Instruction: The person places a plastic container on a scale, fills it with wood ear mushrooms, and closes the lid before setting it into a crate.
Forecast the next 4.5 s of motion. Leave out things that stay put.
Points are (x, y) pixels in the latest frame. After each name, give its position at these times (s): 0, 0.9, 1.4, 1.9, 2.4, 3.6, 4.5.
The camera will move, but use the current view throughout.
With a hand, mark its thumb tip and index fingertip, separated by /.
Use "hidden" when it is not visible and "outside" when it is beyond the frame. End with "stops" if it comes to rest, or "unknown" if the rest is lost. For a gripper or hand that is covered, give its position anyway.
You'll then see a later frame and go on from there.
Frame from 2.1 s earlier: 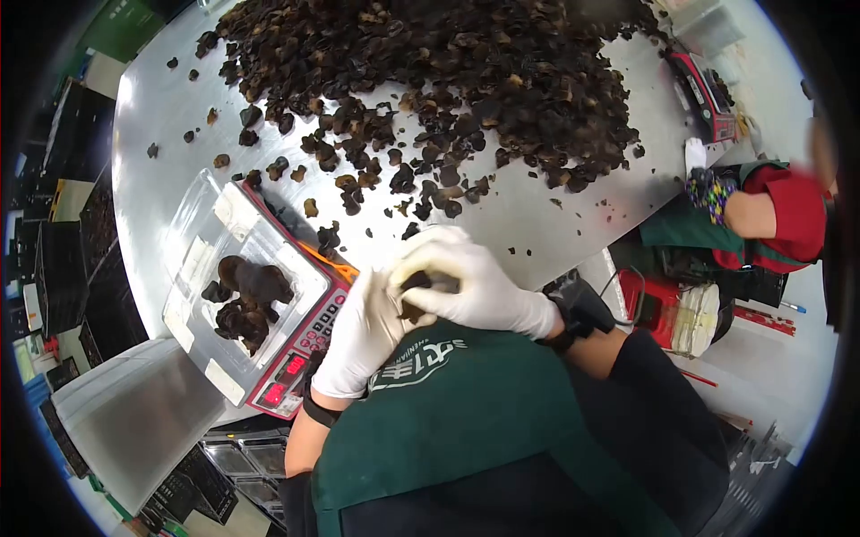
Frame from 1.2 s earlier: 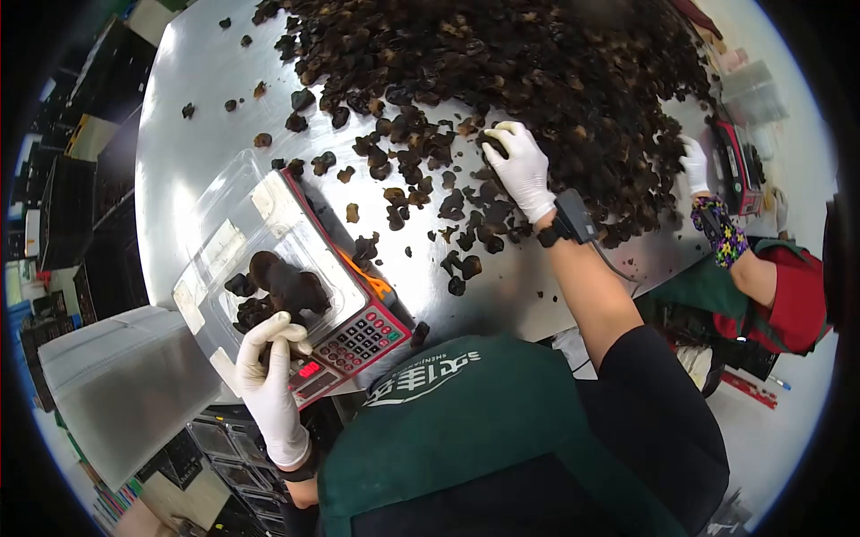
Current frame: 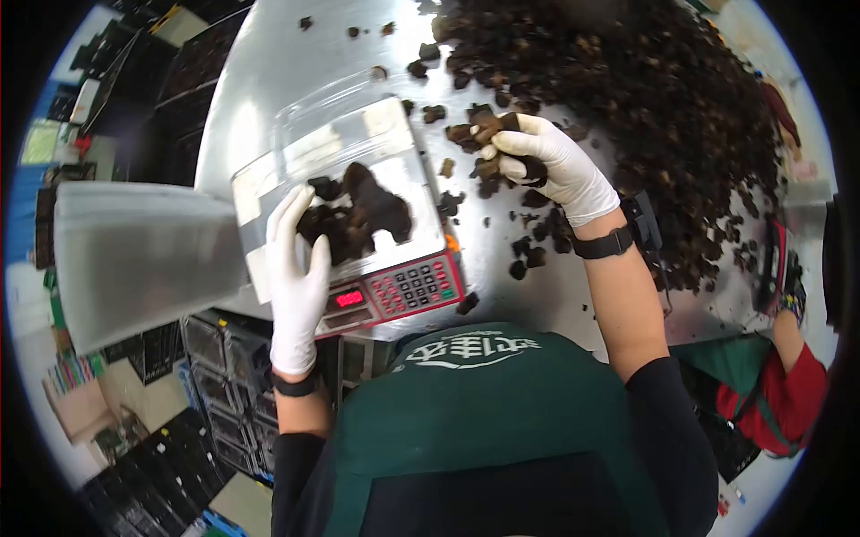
handful of wood ear mushrooms: (500, 145) (339, 208) (343, 208) (343, 208) (343, 208) (343, 208) hidden
small dark wood ear mushroom: (468, 303) (468, 303) (468, 303) (468, 303) (497, 296) hidden hidden
left hand: (318, 243)/(311, 193) (294, 233)/(287, 219) (356, 292)/(347, 271) (385, 346)/(394, 331) (398, 342)/(403, 333) (315, 227)/(310, 194) (232, 245)/(221, 218)
right hand: (497, 137)/(476, 134) (340, 216)/(307, 185) (387, 278)/(368, 233) (596, 317)/(590, 306) (503, 302)/(504, 292) (503, 147)/(504, 137) (377, 222)/(324, 174)

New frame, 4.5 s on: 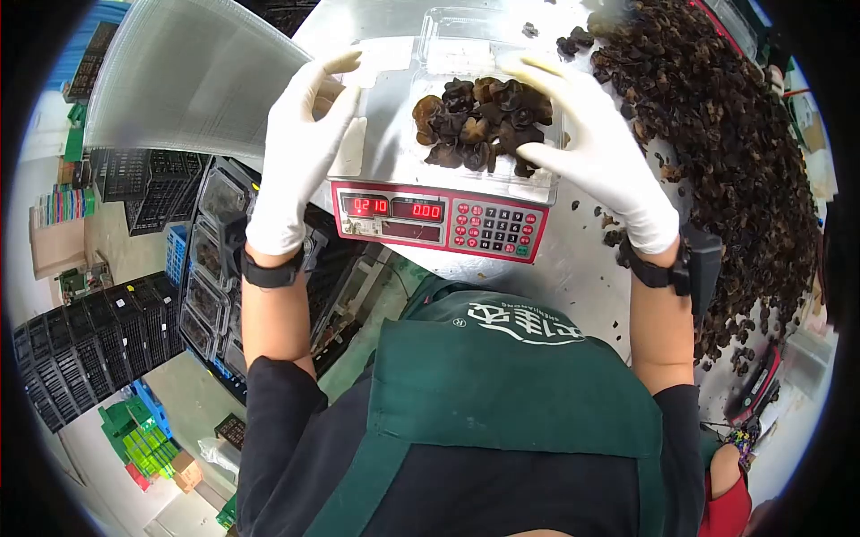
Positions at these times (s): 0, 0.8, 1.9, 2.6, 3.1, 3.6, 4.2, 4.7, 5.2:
clear plastic clamshell container: (481, 110) (463, 108) (473, 118) (482, 137) (478, 129) (469, 128) (473, 124) (488, 127) (482, 132)
left hand: (358, 89)/(358, 58) (411, 31)/(395, 13) (396, 60)/(405, 27) (416, 187)/(395, 132) (486, 177)/(478, 170) (473, 178)/(470, 173) (468, 186)/(469, 175) (469, 153)/(460, 147) (385, 71)/(384, 15)
right hand: (534, 145)/(517, 73) (602, 205)/(603, 189) (534, 161)/(520, 123) (574, 169)/(564, 138) (588, 183)/(592, 153) (500, 179)/(496, 159) (496, 185)/(502, 169) (592, 165)/(599, 157) (611, 147)/(572, 134)

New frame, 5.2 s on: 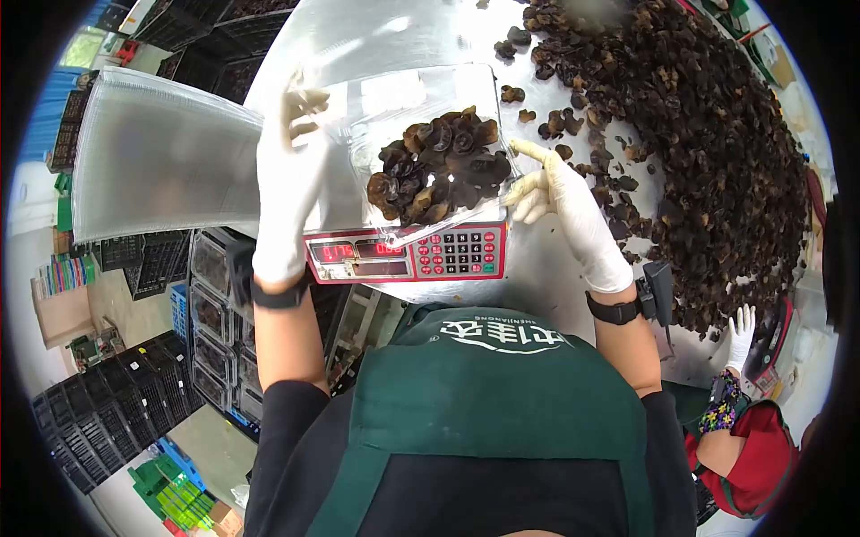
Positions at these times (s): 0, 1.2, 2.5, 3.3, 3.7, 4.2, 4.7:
clear plastic clamshell container: (427, 161) (234, 350) hidden hidden hidden hidden hidden
handful of wood ear mushrooms: hidden hidden (625, 199) (564, 109) (513, 83) (489, 45) (474, 82)
left hand: (314, 132)/(301, 78) (252, 380)/(247, 379) (62, 190)/(41, 180) (411, 224)/(421, 197) (417, 226)/(430, 201) stops
right hand: (547, 151)/(511, 144) (378, 284)/(355, 243) (622, 200)/(621, 184) (568, 90)/(555, 82) (514, 79)/(515, 73) (484, 48)/(482, 34) (491, 84)/(471, 73)

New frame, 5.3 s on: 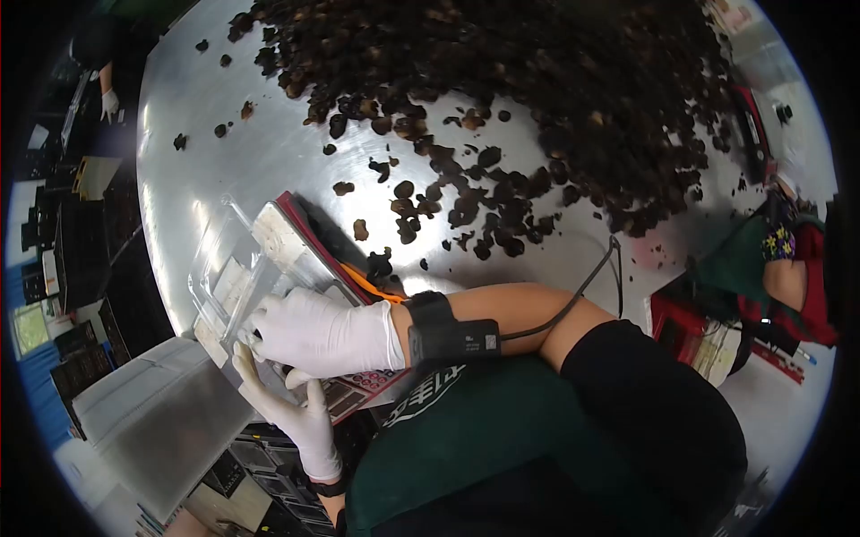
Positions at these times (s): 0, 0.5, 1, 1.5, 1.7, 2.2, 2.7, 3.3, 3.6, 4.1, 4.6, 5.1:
handful of wood ear mushrooms: (269, 338) (300, 334) stops
handful of wood ear mushrooms: hidden (437, 148) (521, 176) (508, 170) (543, 190) (544, 164) (466, 149) hidden hidden hidden hidden hidden
handful of wood ear mushrooms: hidden hidden hidden hidden hidden hidden hidden hidden hidden (504, 163) (501, 157) (459, 96)
left hand: (308, 372)/(235, 356) (318, 368)/(260, 343) (317, 372)/(260, 348) (319, 389)/(280, 365) (331, 394)/(300, 367) (341, 398)/(322, 372) (281, 400)/(248, 380) (296, 371)/(253, 352) (296, 370)/(258, 349) (297, 376)/(260, 351) stops
right hand: (284, 370)/(281, 344) (440, 153)/(436, 143) (511, 138)/(489, 156) (506, 175)/(500, 172) (540, 192)/(522, 181) (532, 173)/(535, 161) (451, 166)/(441, 151) (439, 202)/(428, 169) (538, 218)/(533, 191) (504, 174)/(504, 166) (495, 160)/(494, 148) (453, 93)/(444, 90)

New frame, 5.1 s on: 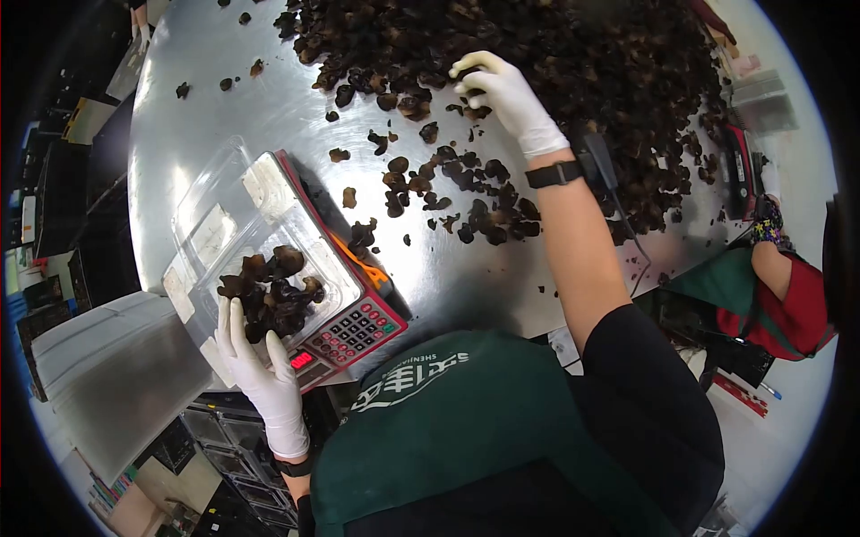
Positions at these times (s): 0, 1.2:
handful of wood ear mushrooms: (470, 83) (293, 225)
right hand: (465, 79)/(457, 76) (302, 240)/(295, 221)

